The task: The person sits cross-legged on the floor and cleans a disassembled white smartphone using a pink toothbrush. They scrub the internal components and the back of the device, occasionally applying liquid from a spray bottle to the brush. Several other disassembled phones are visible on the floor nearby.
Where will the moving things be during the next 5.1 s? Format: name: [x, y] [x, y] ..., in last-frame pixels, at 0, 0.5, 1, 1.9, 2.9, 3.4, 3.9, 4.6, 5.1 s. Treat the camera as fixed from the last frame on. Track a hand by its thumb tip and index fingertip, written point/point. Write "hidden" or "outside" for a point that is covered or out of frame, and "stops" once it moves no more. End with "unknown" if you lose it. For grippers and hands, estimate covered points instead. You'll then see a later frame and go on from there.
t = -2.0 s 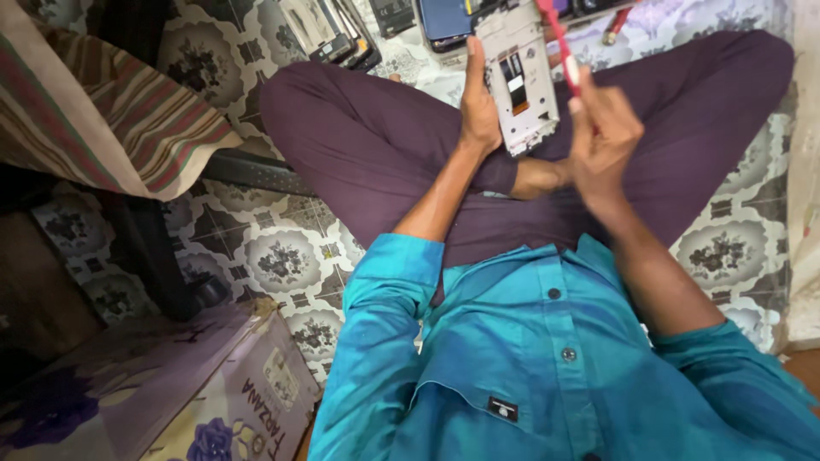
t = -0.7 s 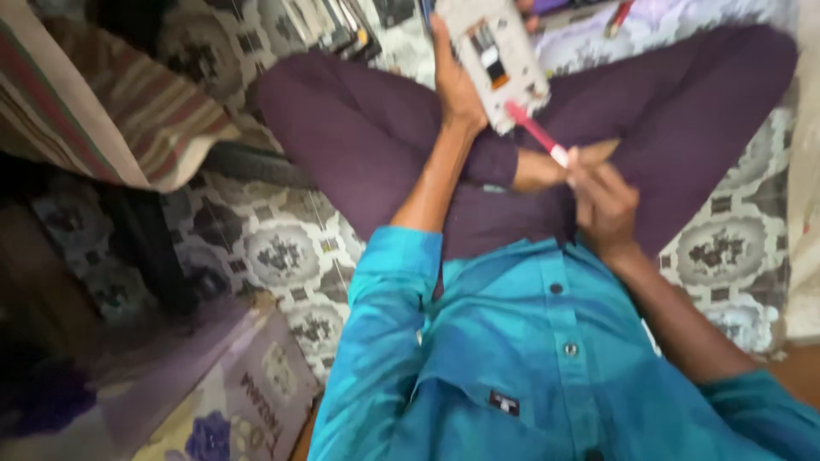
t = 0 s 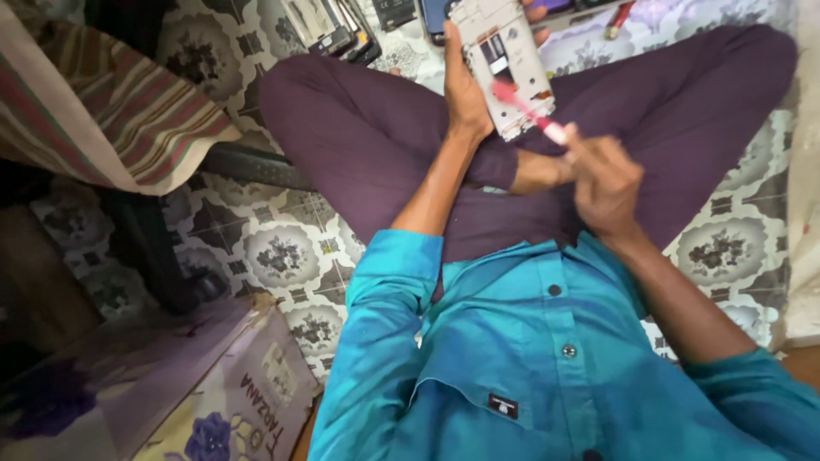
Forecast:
white disassembled smartphone: [502, 64] [521, 79] [523, 87] [535, 49] [555, 55] [560, 55] [568, 71] stops
pink toothbrush: [543, 122] [580, 51] [541, 57] [573, 81] [609, 48] [575, 65] [582, 57] [644, 48] [652, 64]
left hand: [444, 26]/outside [486, 29]/[548, 21] [506, 45]/[546, 47] [547, 92]/[553, 30] [554, 105]/[565, 52] [559, 104]/[571, 50] [556, 118]/[576, 60] [557, 120]/[582, 77] [545, 123]/[580, 82]
right hand: [581, 154]/[571, 125] [560, 75]/[571, 62] [553, 82]/[563, 78] [601, 108]/[603, 87] [619, 91]/[625, 60] [614, 82]/[616, 88] [614, 88]/[616, 73] [662, 82]/[664, 59] [666, 102]/[664, 94]

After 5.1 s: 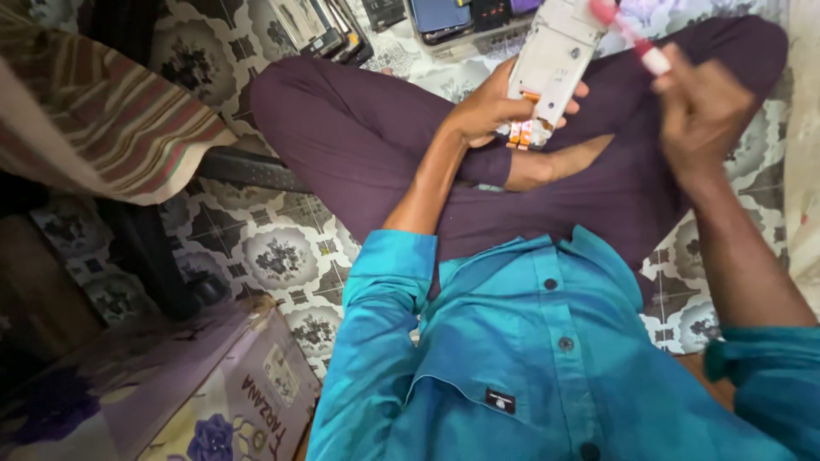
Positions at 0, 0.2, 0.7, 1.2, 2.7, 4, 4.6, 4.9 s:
white disassembled smartphone: [556, 61] [550, 59] [538, 53] [503, 38] [477, 31] [494, 33] [516, 37] [532, 40]
pink toothbrush: [643, 49] [630, 63] [612, 75] [556, 123] [548, 118] [552, 27] [567, 11] [568, 17]
left hand: [535, 113]/[569, 69] [548, 102]/[568, 61] [537, 90]/[555, 44] [503, 53]/[525, 13] [482, 39]/[500, 4] [501, 50]/[519, 16] [521, 65]/[542, 38] [533, 58]/[544, 54]
right hand: [658, 86]/[656, 79] [645, 104]/[643, 91] [630, 112]/[627, 110] [588, 141]/[585, 117] [572, 139]/[573, 113] [571, 62]/[576, 35] [571, 56]/[573, 24] [567, 60]/[566, 55]

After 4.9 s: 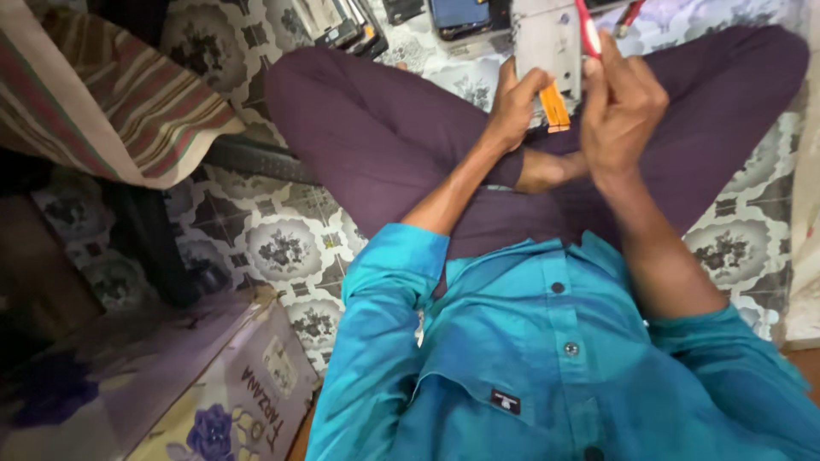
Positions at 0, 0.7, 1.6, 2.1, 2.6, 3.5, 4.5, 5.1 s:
white disassembled smartphone: [547, 49] [551, 41] [530, 46] [502, 34] [497, 35] [526, 45] [541, 58] [533, 58]
pink toothbrush: [588, 28] [561, 63] [544, 85] [543, 146] [561, 125] [583, 37] [587, 27] [589, 46]
left hand: [547, 67]/[557, 63] [547, 72]/[569, 50] [460, 42]/[549, 23] [462, 25]/[514, 10] [449, 29]/[510, 7] [481, 35]/[545, 12] [506, 45]/[567, 50] [496, 41]/[562, 34]
right hand: [585, 70]/[584, 65] [573, 97]/[580, 65] [561, 119]/[567, 88] [562, 165]/[566, 139] [573, 158]/[577, 132] [593, 77]/[601, 48] [596, 67]/[601, 31] [600, 81]/[606, 54]

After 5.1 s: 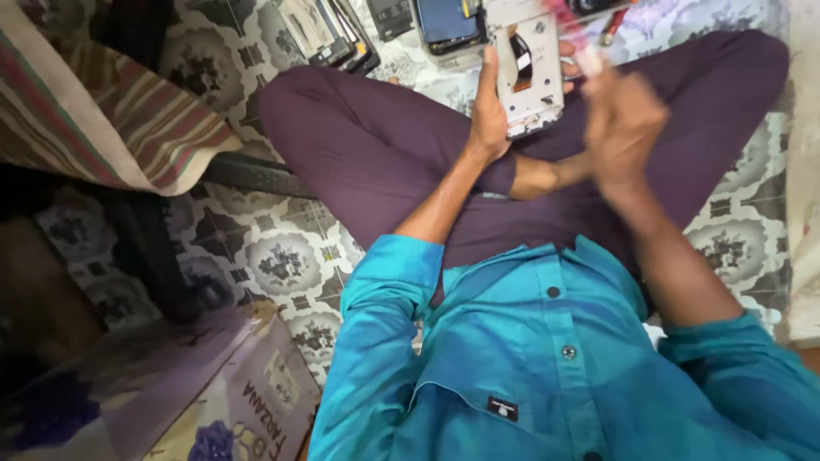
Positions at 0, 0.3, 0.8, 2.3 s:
white disassembled smartphone: [525, 61] [537, 61] [526, 51] [496, 45]
pink toothbrush: [580, 49] [611, 27] [588, 55] [544, 143]
left hand: [488, 46]/[554, 37] [496, 42]/[563, 43] [483, 38]/[549, 19] [447, 36]/[518, 19]
right hand: [592, 82]/[597, 55] [616, 62]/[620, 35] [600, 90]/[608, 65] [574, 166]/[574, 144]

